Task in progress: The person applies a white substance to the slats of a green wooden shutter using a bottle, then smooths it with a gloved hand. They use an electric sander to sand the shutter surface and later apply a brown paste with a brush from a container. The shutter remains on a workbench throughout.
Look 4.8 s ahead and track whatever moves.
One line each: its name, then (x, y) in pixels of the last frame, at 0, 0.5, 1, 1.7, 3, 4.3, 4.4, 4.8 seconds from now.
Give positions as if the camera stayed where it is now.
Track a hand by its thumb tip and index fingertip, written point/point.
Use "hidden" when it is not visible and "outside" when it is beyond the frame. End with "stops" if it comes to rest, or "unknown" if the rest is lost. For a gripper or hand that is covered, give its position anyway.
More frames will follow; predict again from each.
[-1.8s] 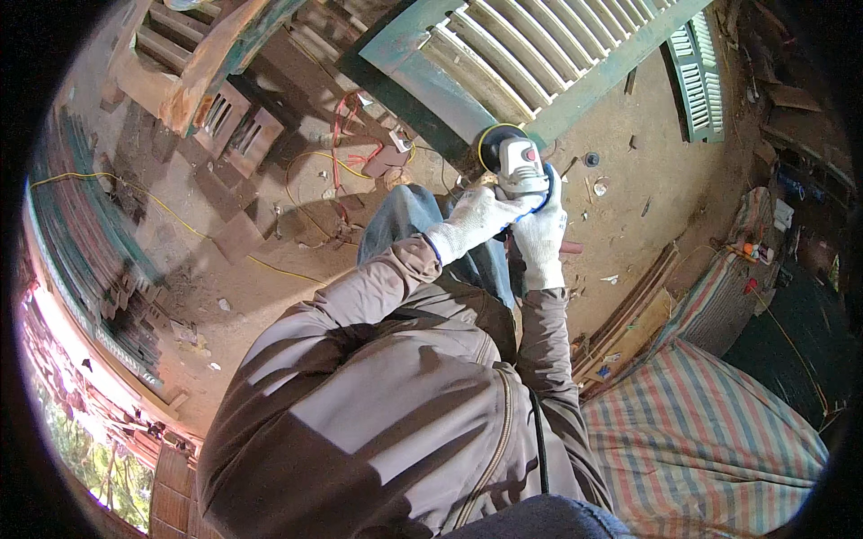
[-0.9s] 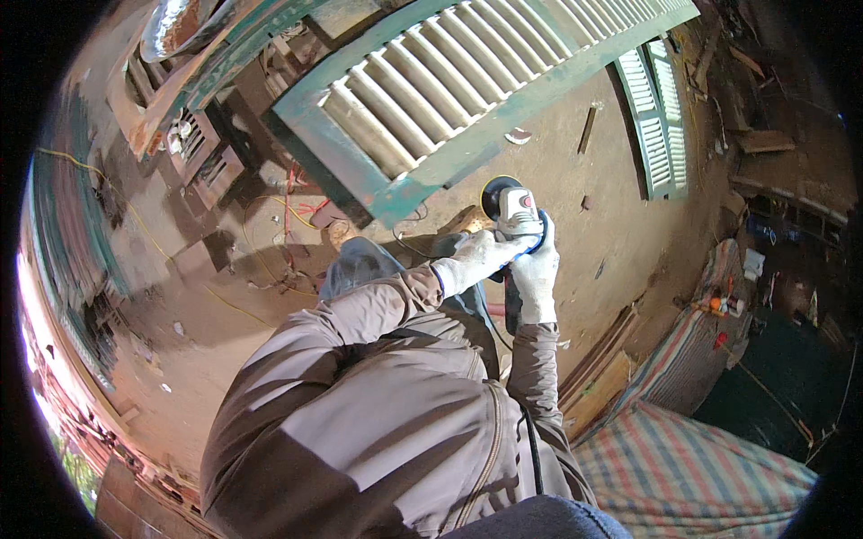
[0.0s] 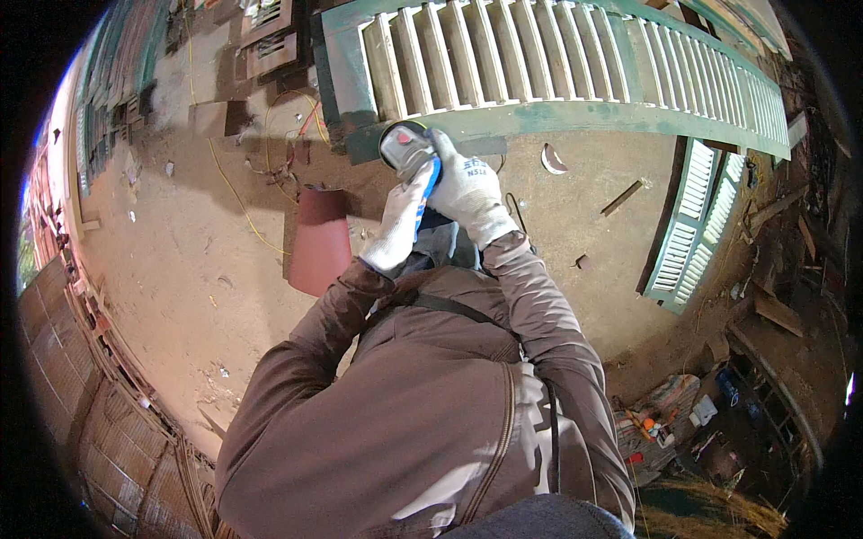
electric angle grinder sander: (413, 155) (565, 149) (665, 147) (657, 132) (660, 122) (627, 8) stops
left hand: (432, 168)/(442, 170) (588, 170)/(584, 173) (683, 169)/(670, 163) (672, 150)/(669, 158) (681, 145)/(672, 146) (651, 8)/(643, 24) stops
right hand: (422, 179)/(443, 132) (567, 170)/(587, 136) (662, 163)/(677, 139) (657, 148)/(672, 125) (658, 139)/(678, 117) (642, 17)/(636, 5) stops

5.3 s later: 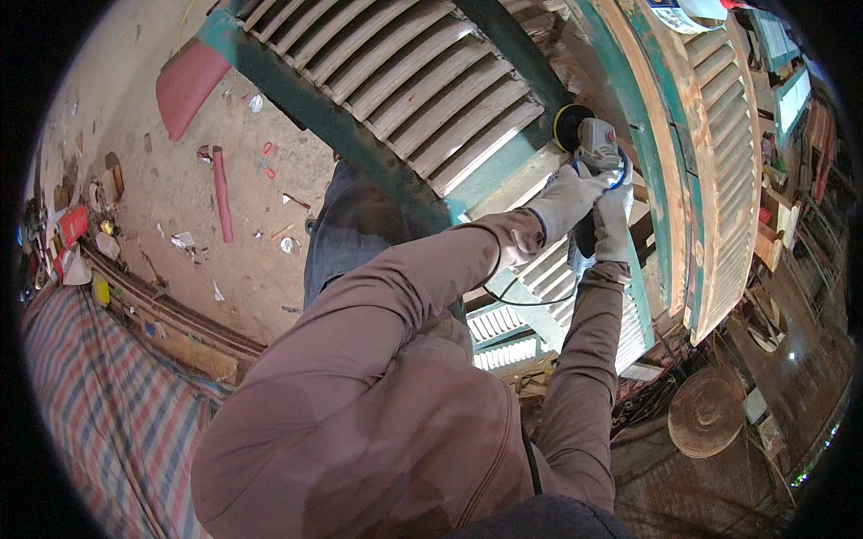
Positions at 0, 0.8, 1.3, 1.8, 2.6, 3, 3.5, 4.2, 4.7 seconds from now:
electric angle grinder sander: (593, 154) (594, 139) (560, 78) (508, 9) outside outside (440, 233) (446, 257) (515, 330)
left hand: (614, 176)/(593, 181) (608, 162)/(582, 166) (585, 90)/(562, 101) (525, 11)/(522, 33) outside outside (437, 274)/(435, 280) (447, 288)/(449, 284) (514, 358)/(503, 347)
right hand: (597, 180)/(615, 165) (596, 143)/(616, 128) (566, 87)/(589, 71) (510, 15)/(537, 7) outside outside (421, 254)/(480, 245) (420, 280)/(476, 265) (499, 340)/(529, 333)

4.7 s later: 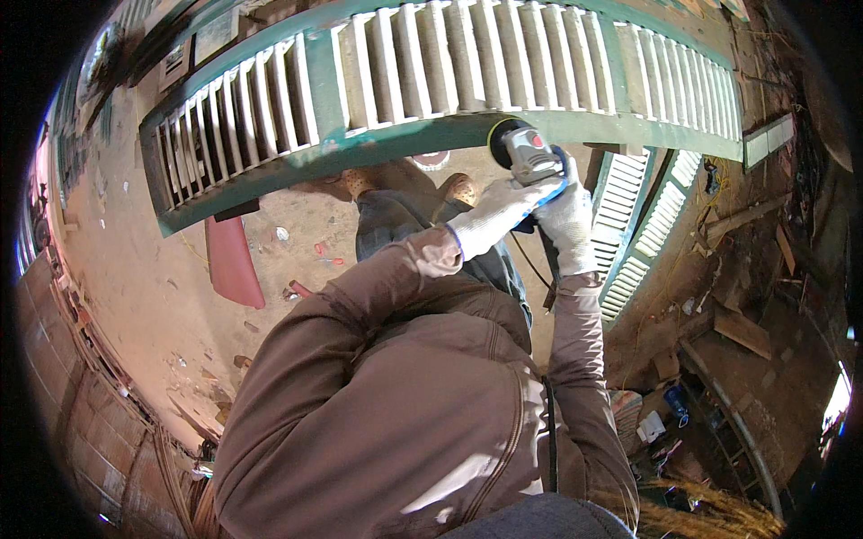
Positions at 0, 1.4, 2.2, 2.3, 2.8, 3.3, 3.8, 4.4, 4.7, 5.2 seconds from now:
electric angle grinder sander: (530, 159) (635, 149) (643, 156) (643, 155) (663, 162) (703, 168) (738, 174) (746, 159) stops
left hand: (555, 183)/(551, 188) (656, 176)/(653, 171) (662, 183)/(657, 177) (665, 181)/(661, 175) (689, 187)/(678, 186) (719, 194)/(716, 186) (753, 194)/(739, 198) (762, 173)/(746, 179) (767, 167)/(750, 172) (762, 174)/(748, 177)
right hand: (523, 183)/(554, 148) (633, 173)/(651, 141) (637, 176)/(656, 150) (638, 176)/(657, 150) (656, 182)/(676, 159) (699, 184)/(712, 168) (733, 185)/(740, 174) (743, 166)/(749, 159) stops

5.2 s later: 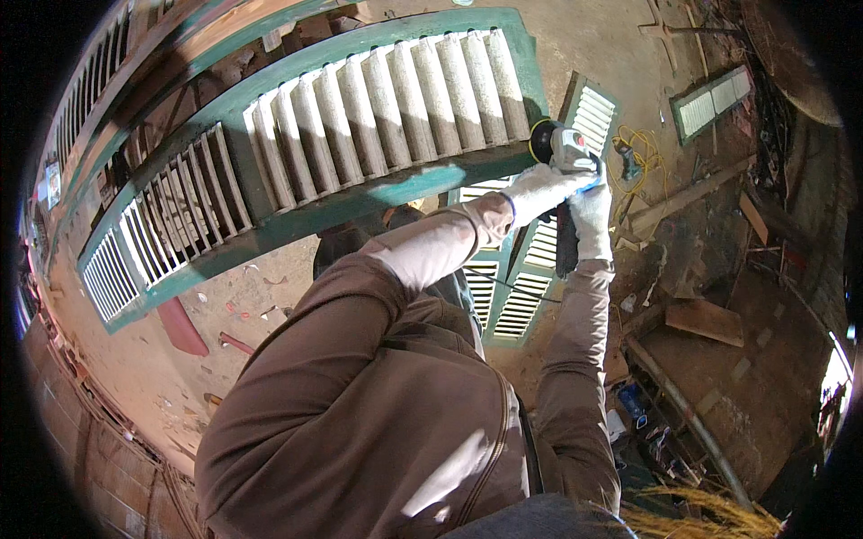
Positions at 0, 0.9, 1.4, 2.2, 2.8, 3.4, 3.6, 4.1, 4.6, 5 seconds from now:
electric angle grinder sander: (568, 159) (560, 101) (547, 50) (496, 12) (419, 16) (318, 47) (286, 58) (259, 81) (280, 73) (266, 73)
left hand: (592, 181)/(576, 188) (584, 116)/(576, 130) (571, 52)/(556, 78) (518, 4)/(507, 33) (436, 8)/(447, 35) (330, 46)/(346, 58) (294, 57)/(313, 73) (260, 79)/(288, 100) (292, 80)/(305, 79) (256, 72)/(294, 84)
right hand: (559, 172)/(584, 153) (553, 112)/(571, 98) (550, 64)/(572, 55) (499, 26)/(517, 9) (432, 33)/(451, 6) (325, 68)/(338, 23) (300, 75)/(309, 33) (275, 96)/(280, 54) (288, 87)/(293, 50) (284, 79)/(287, 43)

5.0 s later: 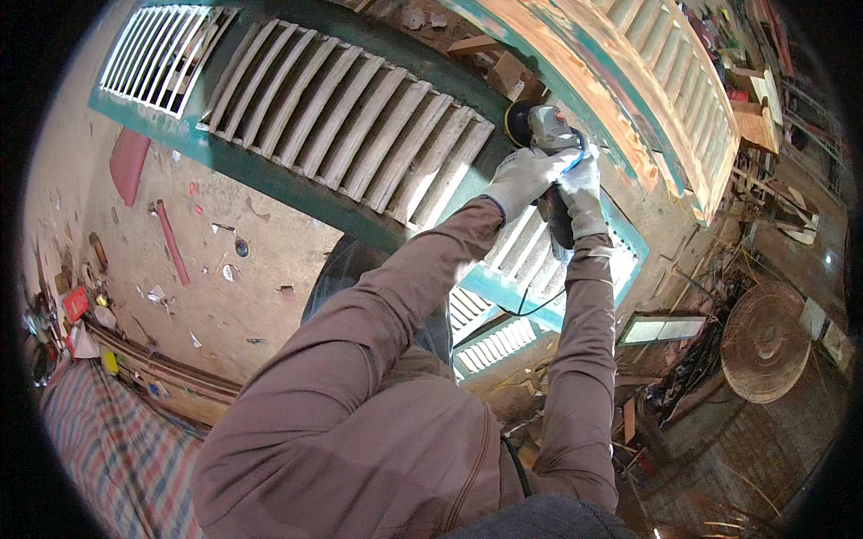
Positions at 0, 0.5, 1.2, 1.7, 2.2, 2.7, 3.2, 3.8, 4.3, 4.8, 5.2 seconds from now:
electric angle grinder sander: (549, 137) (542, 141) (555, 141) (526, 109) (468, 71) (414, 38) (373, 21) (489, 96) (560, 258) (505, 301) (480, 396)
left hand: (575, 159)/(553, 174) (566, 167)/(541, 175) (579, 167)/(555, 177) (547, 130)/(534, 149) (484, 82)/(480, 109) (426, 45)/(433, 62) (371, 31)/(390, 29) (494, 117)/(494, 130) (536, 304)/(537, 273) (461, 355)/(463, 337) (402, 411)/(414, 380)
right hand: (547, 156)/(571, 134) (535, 163)/(560, 138) (551, 179)/(577, 155) (517, 128)/(548, 103) (469, 87)/(501, 63) (414, 47)/(445, 24) (375, 27)/(407, 5) (475, 111)/(517, 87) (576, 242)/(580, 233) (555, 296)/(536, 263) (552, 407)/(552, 376)

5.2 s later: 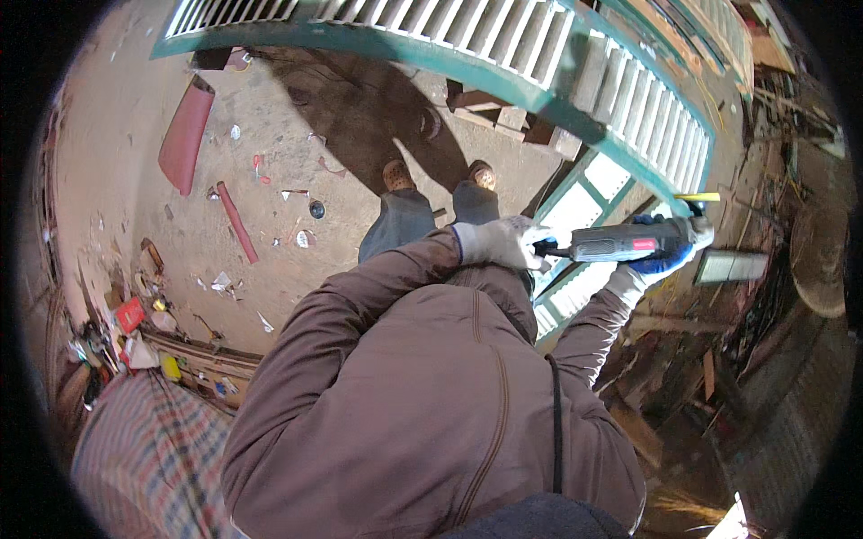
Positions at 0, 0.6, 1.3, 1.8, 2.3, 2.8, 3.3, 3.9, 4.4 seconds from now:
electric angle grinder sander: (626, 241) (583, 303) (505, 225) (413, 146) (267, 141) (163, 91) (122, 88) outside outside
left hand: (550, 273)/(553, 245) (473, 270)/(483, 242) (550, 494)/(595, 510) (252, 512)/(208, 524) (229, 200)/(247, 176) (173, 125)/(182, 120) (136, 111)/(136, 110) (225, 38)/(218, 21) (189, 25)/(199, 14)
right hand: (692, 240)/(680, 216) (611, 323)/(613, 335) (546, 223)/(536, 218) (434, 161)/(414, 155) (288, 74)/(263, 86) (142, 25)/(158, 5) unknown

